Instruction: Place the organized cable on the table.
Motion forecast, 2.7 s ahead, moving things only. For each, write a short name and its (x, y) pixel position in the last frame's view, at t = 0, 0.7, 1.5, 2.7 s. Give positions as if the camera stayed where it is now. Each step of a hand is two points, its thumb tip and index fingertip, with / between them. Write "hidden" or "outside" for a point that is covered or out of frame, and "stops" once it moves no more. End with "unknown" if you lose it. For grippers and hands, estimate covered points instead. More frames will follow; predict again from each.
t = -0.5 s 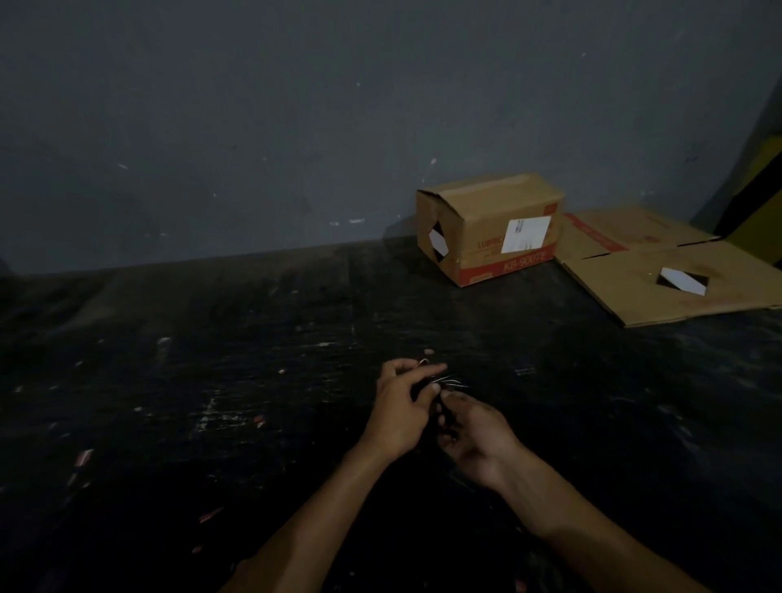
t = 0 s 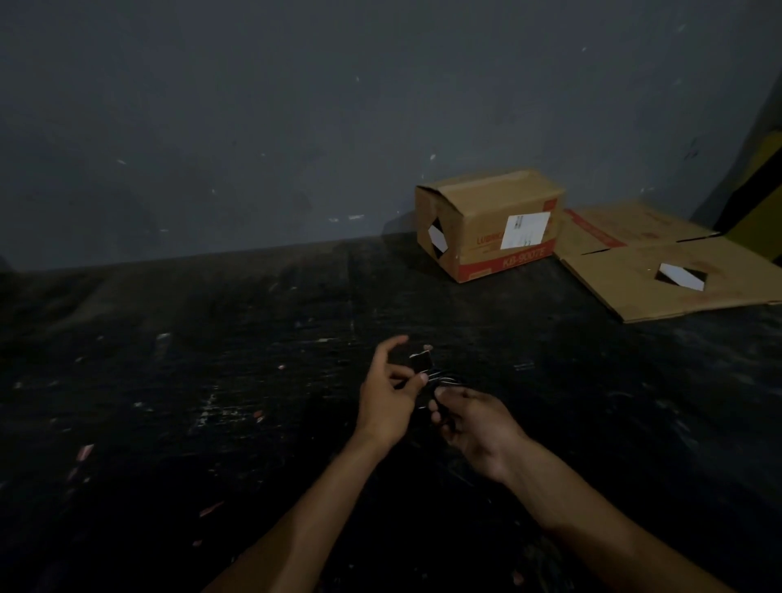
coiled black cable: (434, 389) (435, 407) (427, 435) (415, 441)
left hand: (423, 375)/(411, 339) (434, 400)/(433, 383) (432, 410)/(416, 391) (390, 433)/(381, 425)
right hand: (433, 394)/(431, 393) (445, 399)/(439, 392) (436, 403)/(431, 391) (448, 439)/(435, 431)

